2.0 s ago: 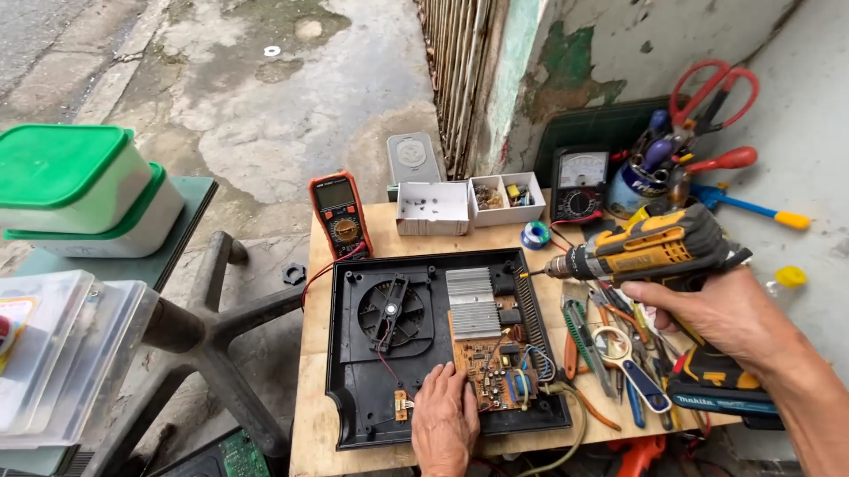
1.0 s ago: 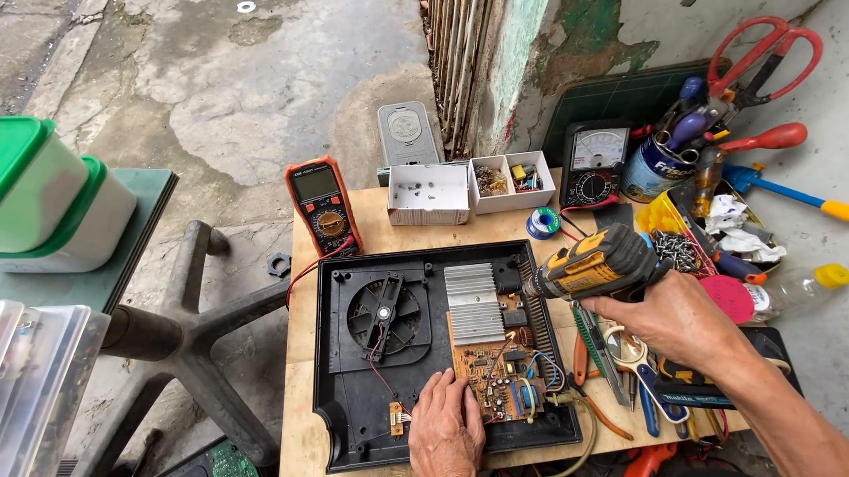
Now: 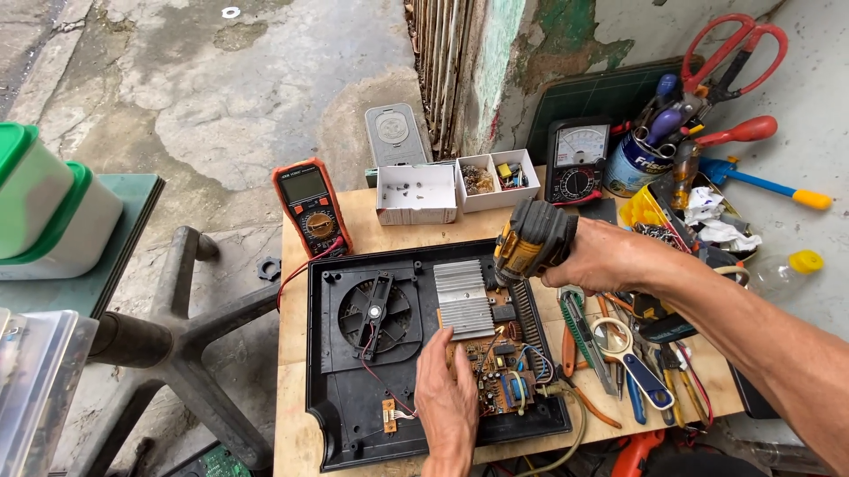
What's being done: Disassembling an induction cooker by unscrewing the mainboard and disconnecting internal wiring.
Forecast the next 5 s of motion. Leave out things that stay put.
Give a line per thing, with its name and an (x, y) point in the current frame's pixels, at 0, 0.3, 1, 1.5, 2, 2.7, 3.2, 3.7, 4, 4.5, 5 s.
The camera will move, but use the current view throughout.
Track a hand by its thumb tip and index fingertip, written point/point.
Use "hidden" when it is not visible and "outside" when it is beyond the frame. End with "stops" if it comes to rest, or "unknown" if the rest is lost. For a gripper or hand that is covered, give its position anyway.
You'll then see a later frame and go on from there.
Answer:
yellow and black cordless drill: (541, 245) (548, 241) (601, 260) (655, 317) (701, 395) (632, 465) (564, 433) (559, 434) (560, 435) (548, 429) (526, 411)
left hand: (459, 353)/(448, 330) (470, 307)/(467, 279) (496, 314)/(488, 284) (483, 331)/(484, 312) (425, 368)/(422, 349) outside/(469, 451) (474, 465)/(479, 474) (476, 461)/(483, 473) (477, 462)/(484, 475) (479, 465)/(484, 469) (454, 461)/(458, 458)
right hand: (551, 281)/(544, 270) (552, 279)/(548, 268) (587, 304)/(581, 306) (608, 364)/(604, 365) (635, 417)/outside outside outside/(536, 438) outside/(529, 442) outside/(529, 436) outside/(522, 440) (527, 463)/(520, 423)

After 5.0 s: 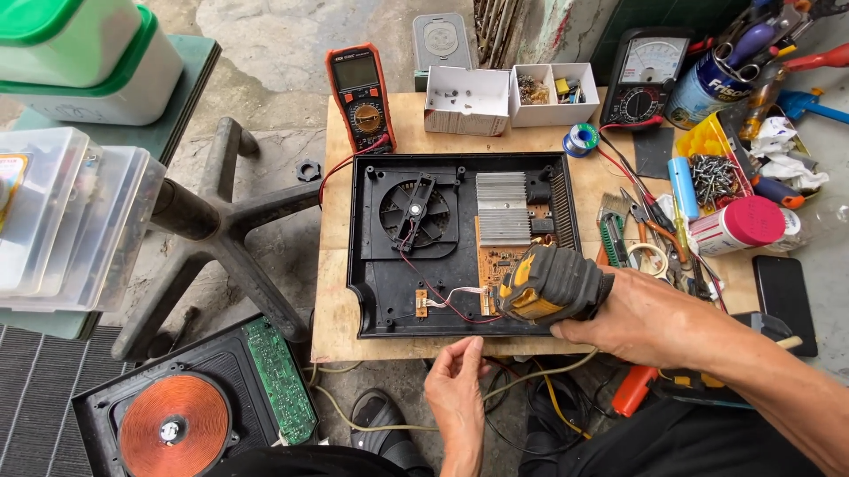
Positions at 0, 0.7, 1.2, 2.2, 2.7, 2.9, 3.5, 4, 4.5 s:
yellow and black cordless drill: (560, 289) (570, 296) (598, 307) (739, 198) (747, 218) (751, 228) (761, 255) (763, 290) (760, 281)
left hand: (477, 341)/(480, 341) (483, 319)/(486, 297) (486, 317)/(489, 298) (470, 98)/(468, 88) (484, 115)/(480, 112) (482, 126)/(484, 123) (491, 265)/(492, 250) (557, 306)/(551, 260) (562, 305)/(560, 256)
right hand: (556, 329)/(551, 303) (567, 337)/(564, 311) (583, 352)/(569, 306) (681, 223)/(667, 253) unknown

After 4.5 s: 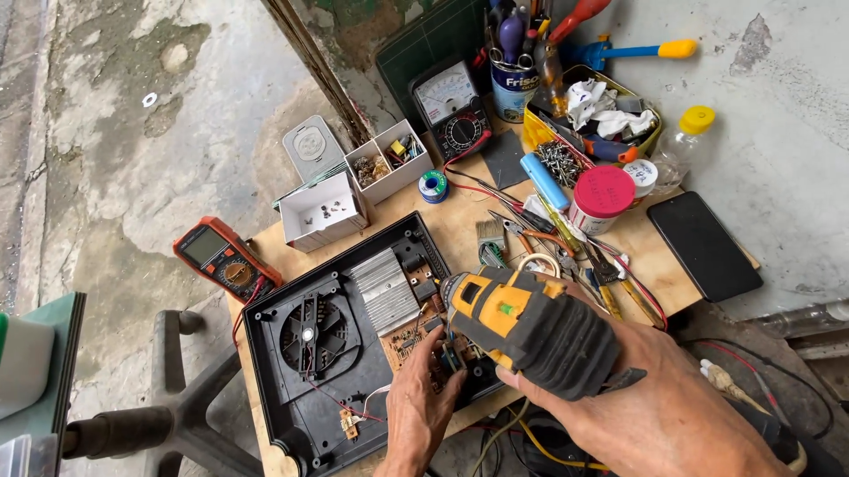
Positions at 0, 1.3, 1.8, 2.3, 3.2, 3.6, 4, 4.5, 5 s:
yellow and black cordless drill: (537, 331) (559, 255) (532, 279) (575, 380) (540, 377) (527, 382) (529, 383) (544, 374) (519, 359)
left hand: (462, 376)/(440, 328) (365, 421)/(355, 408) (475, 420)/(470, 420) (450, 422)/(460, 405) (459, 417)/(476, 399) (457, 417)/(473, 398) (457, 416)/(472, 397) (451, 418)/(466, 391) (462, 422)/(458, 397)
right hand: (510, 370)/(504, 317) (531, 327)/(495, 271) (541, 351)/(484, 311) (572, 448)/(542, 398) (535, 429)/(527, 381) (523, 433)/(512, 397) (524, 435)/(511, 383) (562, 409)/(519, 349) (519, 407)/(526, 386)

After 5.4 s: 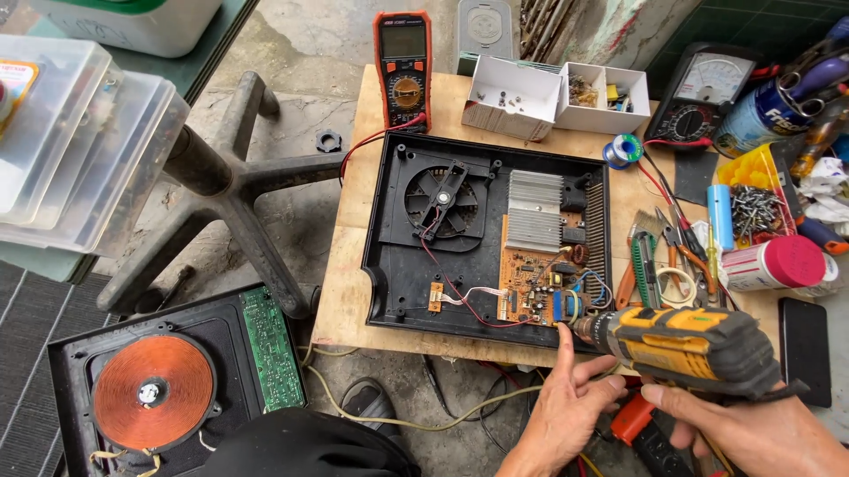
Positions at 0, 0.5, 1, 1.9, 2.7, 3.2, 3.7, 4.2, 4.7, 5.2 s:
yellow and black cordless drill: (687, 350) (672, 332) (679, 334) (748, 330) (811, 212) (796, 195) (734, 244) (722, 255) (720, 256) (714, 260)
left hand: (618, 377)/(554, 328) (550, 347)/(539, 318) (545, 329)/(541, 324) (546, 319)/(542, 318) (568, 160)/(560, 163) (534, 41)/(526, 51) (553, 220)/(521, 182) (556, 219)/(522, 181) (558, 246)/(517, 186) (553, 240)/(518, 185)
right hand: (645, 383)/(644, 391) (655, 376)/(666, 387) (657, 373)/(623, 329) (723, 384)/(712, 386) (753, 226)/(723, 253) (702, 195)/(704, 211) (687, 258)/(667, 252) (668, 278)/(654, 293) (664, 281)/(651, 307) (658, 282)/(646, 312)

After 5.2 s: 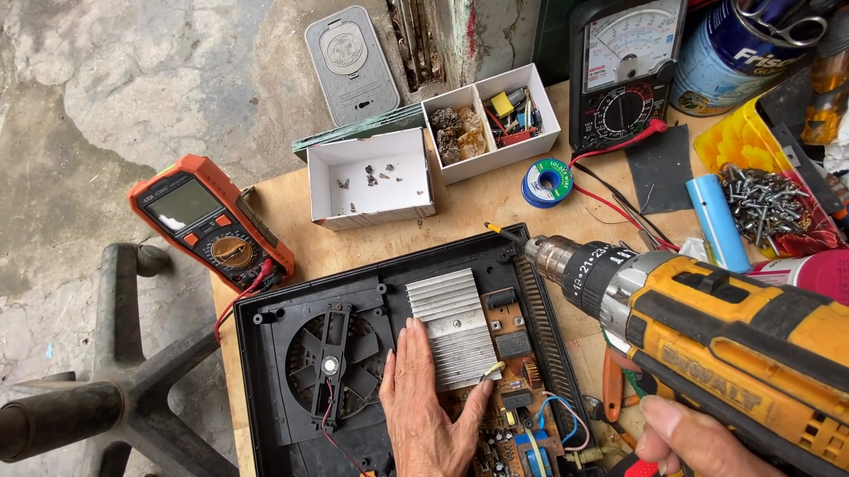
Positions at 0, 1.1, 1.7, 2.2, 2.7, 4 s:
yellow and black cordless drill: (723, 342) (718, 342) (710, 344) (704, 349) (692, 362) (768, 397)
left hand: (486, 380)/(414, 323) (481, 380)/(411, 324) (483, 380)/(413, 323) (484, 380)/(415, 321) (485, 383)/(413, 323) (512, 374)/(461, 293)
right hand: (649, 397)/(645, 449) (640, 399)/(635, 449) (634, 396)/(627, 441) (628, 397)/(627, 413) (642, 461)/(613, 415) (697, 445)/outside

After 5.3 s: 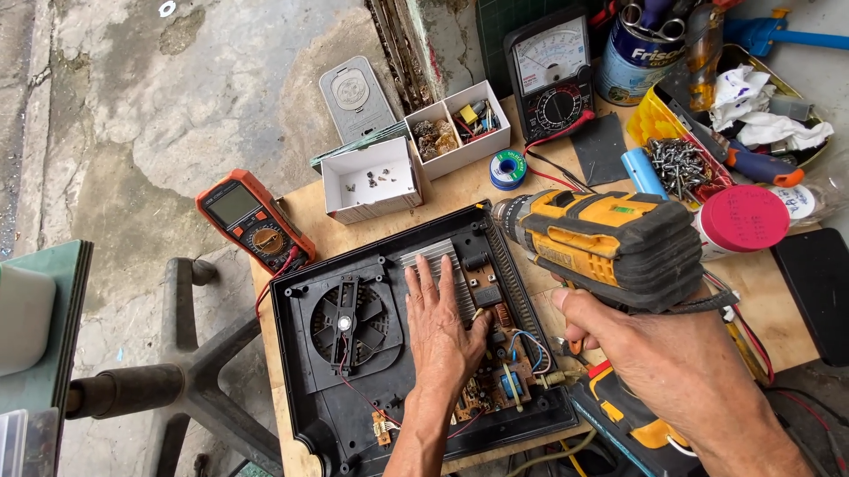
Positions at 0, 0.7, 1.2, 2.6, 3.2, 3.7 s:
yellow and black cordless drill: (604, 254) (610, 287) (591, 285) (523, 291) (461, 253) (416, 248)
left hand: (487, 315)/(442, 255) (396, 372)/(390, 350) (439, 336)/(421, 334) (462, 350)/(419, 320) (461, 349)/(417, 321) (438, 300)/(419, 279)
right hand: (568, 294)/(568, 328) (576, 336)/(596, 381) (563, 331)/(569, 356) (505, 337)/(519, 359) (477, 313)/(469, 296) (433, 297)/(408, 268)

